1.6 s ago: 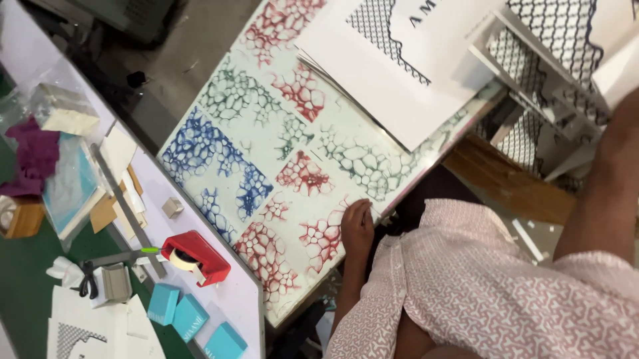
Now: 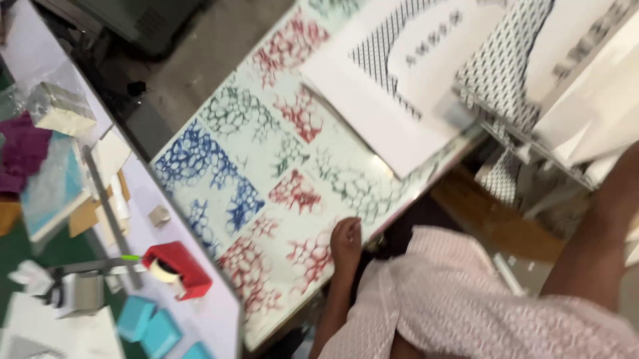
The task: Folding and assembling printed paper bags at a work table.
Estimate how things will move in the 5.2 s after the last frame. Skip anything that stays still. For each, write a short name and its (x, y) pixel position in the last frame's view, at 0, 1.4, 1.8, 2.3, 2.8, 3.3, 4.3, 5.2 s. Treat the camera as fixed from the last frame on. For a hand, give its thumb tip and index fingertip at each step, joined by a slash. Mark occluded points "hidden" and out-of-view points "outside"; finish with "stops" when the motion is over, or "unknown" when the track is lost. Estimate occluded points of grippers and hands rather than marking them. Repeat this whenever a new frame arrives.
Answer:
white AMBER paper bag with black lattice print: (414, 65) (252, 235) (248, 237) (252, 234) (253, 225) (273, 224) (172, 284) outside
left hand: (357, 221)/(357, 217) (307, 290)/(285, 276) (301, 292)/(286, 288) (312, 299)/(290, 301) (229, 197)/(208, 190) (270, 201)/(248, 186) (266, 290)/(246, 270) (328, 300)/(326, 287)
right hand: (609, 167)/(602, 140) (400, 152)/(399, 141) (404, 162)/(405, 146) (410, 182)/(411, 157) (431, 157)/(430, 142) (450, 152)/(448, 140) (280, 207)/(306, 187) outside/(337, 308)

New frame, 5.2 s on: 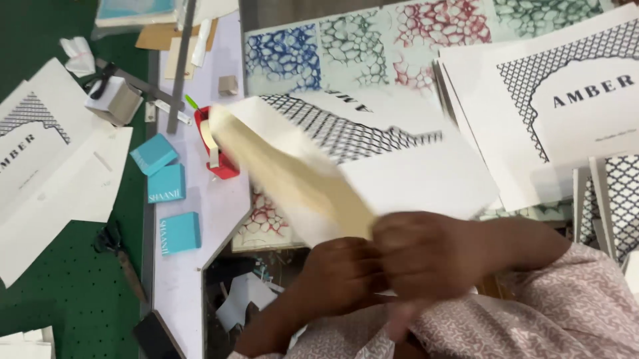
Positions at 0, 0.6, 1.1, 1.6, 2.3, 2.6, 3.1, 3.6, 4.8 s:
white AMBER paper bag with black lattice print: (344, 165) (385, 162) (354, 158) (328, 169) (344, 163) (342, 166) (352, 154) (351, 149) (357, 180)
left hand: (383, 270)/(381, 258) (366, 244)/(354, 236) (407, 313)/(384, 303) (411, 267)/(397, 236) (294, 248)/(281, 227) (290, 243)/(284, 230) (268, 237)/(267, 212) (310, 190)/(284, 172) (299, 141)/(263, 127)
right hand: (399, 333)/(417, 286) (541, 226)/(541, 220) (407, 269)/(426, 271) (379, 245)/(385, 214) (408, 242)/(409, 205) (399, 214)/(395, 191) (446, 213)/(438, 185) (412, 174)/(425, 152) (397, 130)/(421, 108)

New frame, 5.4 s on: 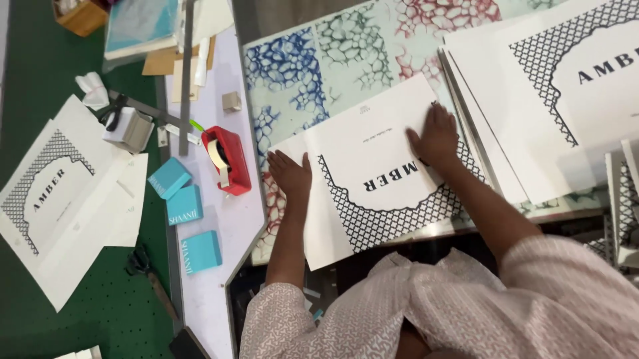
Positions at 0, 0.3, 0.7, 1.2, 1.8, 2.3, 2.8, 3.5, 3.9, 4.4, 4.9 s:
white AMBER paper bag with black lattice print: (371, 168) (372, 167) (371, 173) (367, 167) (367, 166) (378, 162) (374, 160) (381, 170) (378, 168) (370, 153) (376, 154)
left hand: (305, 154)/(275, 150) (320, 185)/(288, 182) (321, 193)/(288, 186) (316, 204)/(289, 196) (304, 204)/(279, 205) (332, 206)/(318, 192) (352, 191)/(347, 168) (341, 134)/(322, 115) (339, 131)/(321, 115) (396, 156)/(382, 135) (336, 187)/(311, 181)
right hand: (408, 130)/(434, 106) (410, 142)/(436, 115) (429, 173)/(451, 143) (428, 167)/(451, 140) (445, 171)/(467, 148) (441, 170)/(452, 158) (409, 182)/(412, 157) (395, 123)/(407, 95) (396, 133)/(411, 106) (409, 168)/(414, 143) (424, 163)/(442, 142)

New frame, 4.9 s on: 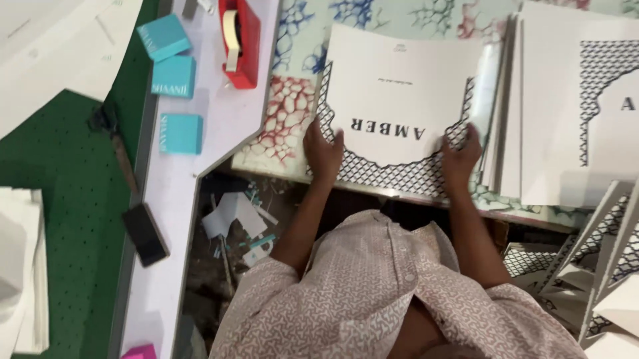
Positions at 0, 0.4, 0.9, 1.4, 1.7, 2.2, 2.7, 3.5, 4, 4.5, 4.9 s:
white AMBER paper bag with black lattice print: (397, 112) (428, 99) (469, 111) (400, 104) (396, 108) (387, 116) (368, 126) (376, 123) (374, 122) (377, 100) (343, 104)
left hand: (341, 132)/(316, 116) (319, 107)/(312, 94) (331, 111)/(328, 87) (400, 150)/(402, 95) (406, 170)/(398, 117) (390, 133)/(377, 102) (378, 113)/(375, 81) (429, 165)/(415, 144) (415, 172)/(391, 130) (391, 147)/(391, 118) (410, 178)/(402, 151)
right hand: (441, 138)/(470, 123) (513, 133)/(518, 122) (517, 156)/(636, 149) (460, 125)/(495, 108) (459, 131)/(469, 107) (380, 164)/(373, 120) (366, 204)/(368, 199) (414, 191)/(417, 174) (428, 166)/(424, 176) (385, 179)/(396, 166) (373, 185)/(373, 184)

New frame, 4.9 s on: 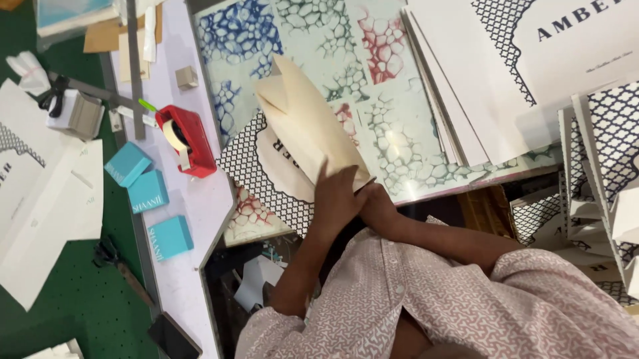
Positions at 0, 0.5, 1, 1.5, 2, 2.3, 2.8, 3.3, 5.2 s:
white AMBER paper bag with black lattice print: (298, 150) (309, 155) (311, 152) (315, 146) (311, 149) (319, 133) (323, 139) (319, 138) (347, 177)
left hand: (378, 188)/(360, 167) (377, 197)/(369, 171) (382, 203)/(380, 176) (373, 207)/(377, 181) (358, 206)/(349, 206) (355, 199)/(346, 169) (359, 200)/(346, 153) (361, 202)/(345, 154) (329, 106)/(332, 102)
right hand: (361, 204)/(362, 203) (378, 200)/(372, 181) (404, 170)/(402, 168) (443, 138)/(405, 114) (387, 185)/(389, 186) (382, 178)/(369, 159) (620, 51)/(588, 4) (360, 153)/(358, 137) unknown

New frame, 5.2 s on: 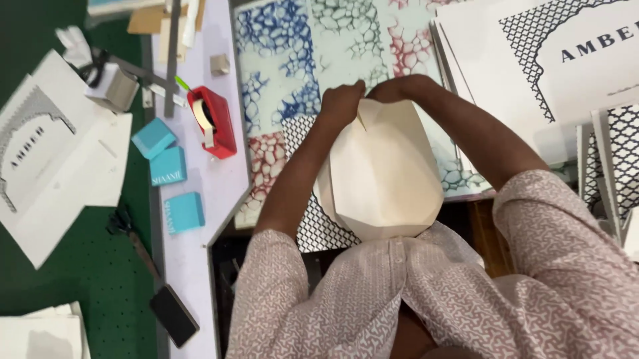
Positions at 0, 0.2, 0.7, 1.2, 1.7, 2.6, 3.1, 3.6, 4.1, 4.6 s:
white AMBER paper bag with black lattice print: (364, 172) (367, 149) (370, 148) (366, 164) (367, 167) (364, 177) (367, 177) (365, 176) (367, 167) (371, 135)
left hand: (356, 96)/(360, 91) (356, 76)/(358, 74) (355, 73)/(356, 74) (367, 128)/(361, 99) (376, 134)/(353, 100) (377, 141)/(368, 112) (371, 144)/(372, 114) (378, 146)/(373, 116) (349, 110)/(339, 110) (307, 116)/(298, 116)

